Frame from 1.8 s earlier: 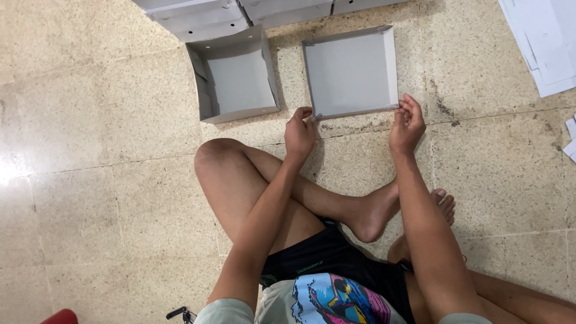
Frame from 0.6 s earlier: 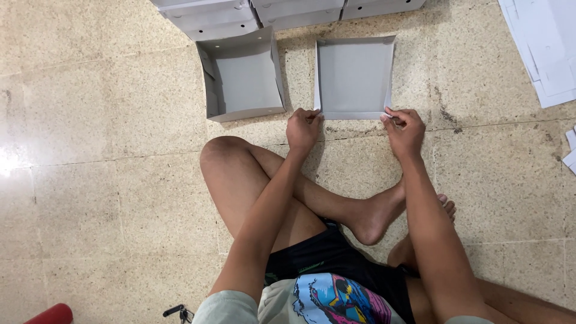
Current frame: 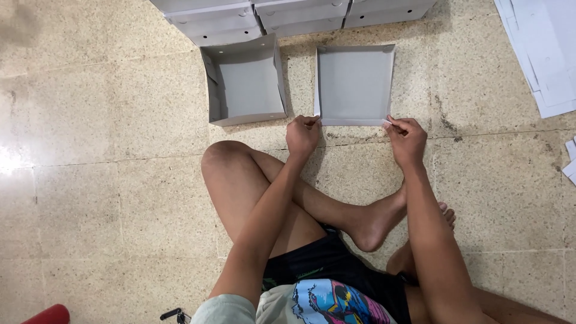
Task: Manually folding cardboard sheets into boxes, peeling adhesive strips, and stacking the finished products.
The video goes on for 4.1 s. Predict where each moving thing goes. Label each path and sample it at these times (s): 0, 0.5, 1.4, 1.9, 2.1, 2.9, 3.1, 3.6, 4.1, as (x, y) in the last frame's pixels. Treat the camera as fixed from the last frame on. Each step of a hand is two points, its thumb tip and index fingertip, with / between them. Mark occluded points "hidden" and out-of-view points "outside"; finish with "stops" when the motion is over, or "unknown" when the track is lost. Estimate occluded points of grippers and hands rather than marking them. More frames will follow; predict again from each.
shallow cardboard box lid: (355, 86) (353, 87) (352, 87) (353, 85) (353, 84) (366, 89) (370, 80) (360, 74) (348, 104)
left hand: (319, 124)/(317, 119) (317, 125)/(316, 120) (317, 126)/(316, 120) (317, 125)/(316, 117) (320, 126)/(321, 119) (358, 138)/(364, 133) (364, 130)/(368, 119) (366, 133)/(368, 116) (369, 131)/(369, 117)
right hand: (384, 124)/(389, 117) (385, 124)/(389, 118) (383, 126)/(389, 118) (384, 125)/(389, 117) (385, 124)/(389, 115) (399, 117)/(429, 105) (393, 107)/(400, 103) (374, 117)/(375, 107) (364, 122)/(361, 116)

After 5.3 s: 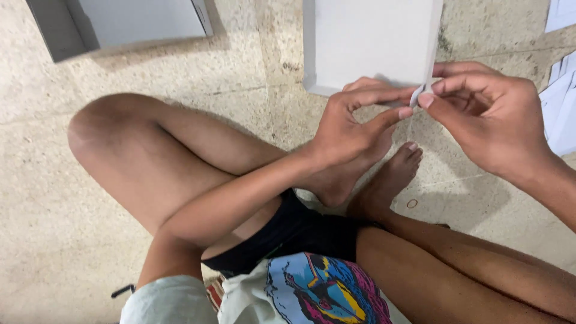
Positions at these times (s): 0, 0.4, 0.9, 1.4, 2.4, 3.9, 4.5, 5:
shallow cardboard box lid: (371, 36) (363, 27) (360, 28) (350, 28) (341, 26) (403, 15) (371, 78) (331, 55)
left hand: (410, 111)/(415, 89) (399, 95)/(408, 81) (398, 96)/(406, 81) (394, 92)/(401, 78) (382, 103)/(387, 91) (336, 113)/(349, 72) (307, 124)/(286, 93) (321, 135)/(294, 100)
right hand: (423, 95)/(425, 92) (414, 86)/(420, 79) (412, 85)/(419, 89) (405, 104)/(402, 90) (394, 97)/(396, 94) outside (448, 115)/(448, 78) (379, 121)/(372, 100)

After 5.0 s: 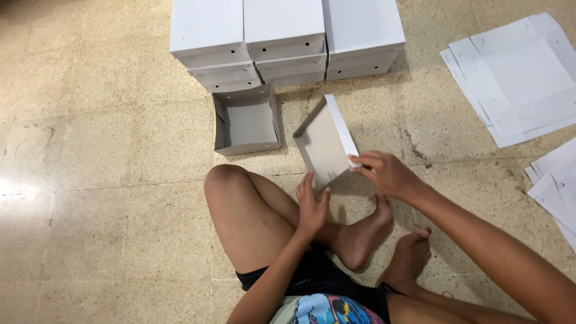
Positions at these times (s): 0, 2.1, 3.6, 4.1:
shallow cardboard box lid: (326, 142) (327, 98) (339, 135) (333, 145)
left hand: (328, 187)/(313, 171) (391, 146)/(395, 145) (372, 160)/(373, 160) (375, 161)/(376, 160)

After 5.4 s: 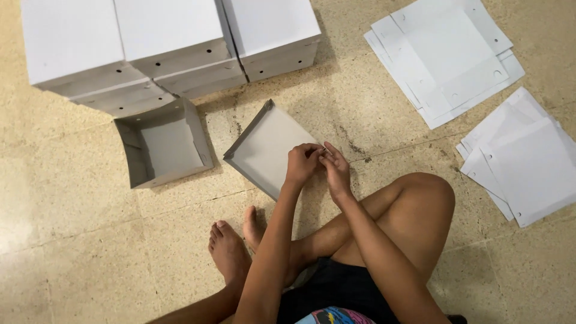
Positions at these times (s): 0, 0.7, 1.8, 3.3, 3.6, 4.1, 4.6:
shallow cardboard box lid: (273, 149) (268, 150) (269, 147) (267, 150) (272, 148) (282, 131) (295, 135)
left hand: (320, 151)/(323, 149) (314, 149)/(319, 148) (314, 148)/(319, 148) (316, 153)/(317, 151) (319, 159)/(323, 152) (302, 175)/(306, 164) (265, 175)/(266, 170)
right hand: (320, 157)/(325, 142) (320, 153)/(324, 146) (323, 156)/(320, 153) (318, 160)/(319, 144) (322, 160)/(327, 144) (315, 167)/(318, 161) (321, 175)/(322, 172)

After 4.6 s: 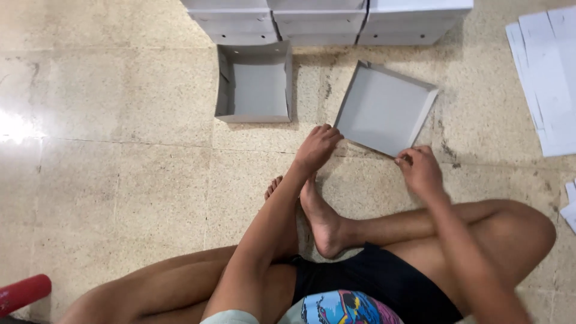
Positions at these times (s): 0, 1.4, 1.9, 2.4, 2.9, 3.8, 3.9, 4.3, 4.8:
shallow cardboard box lid: (385, 110) (372, 92) (371, 89) (372, 95) (367, 85) (370, 87) (364, 94) (384, 100) (373, 100)
left hand: (337, 142)/(340, 138) (337, 130)/(328, 112) (339, 129)/(332, 118) (333, 130)/(331, 121) (365, 139)/(361, 115) (351, 142)/(358, 129) (358, 145)/(367, 124) (386, 166)/(374, 149) (338, 147)/(346, 145)
right hand: (398, 160)/(400, 158) (400, 137)/(406, 120) (398, 133)/(400, 125) (397, 138)/(402, 126) (398, 127)/(397, 140) (414, 121)/(422, 107) (411, 121)/(412, 118) (421, 122)/(426, 101) (418, 129)/(412, 120)

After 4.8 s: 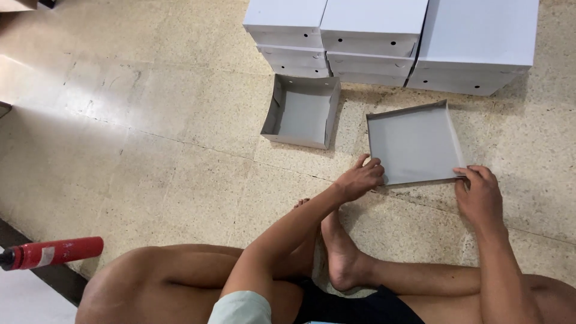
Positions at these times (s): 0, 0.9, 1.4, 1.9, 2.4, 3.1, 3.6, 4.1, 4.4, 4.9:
left hand: (370, 184)/(378, 183) (370, 174)/(378, 173) (371, 177)/(378, 175) (373, 174)/(378, 175) (375, 177)/(382, 174) (373, 169)/(380, 166) (373, 169)/(372, 168) (375, 176)/(382, 164) (374, 171)/(368, 153) (373, 173)/(370, 155)
right hand: (460, 182)/(454, 171) (454, 181)/(451, 177) (450, 181)/(450, 178) (453, 180)/(453, 177) (451, 181)/(452, 177) (450, 179)/(451, 176) (451, 182)/(451, 181) (449, 181)/(468, 160) (441, 183)/(453, 163) (438, 185)/(444, 164)

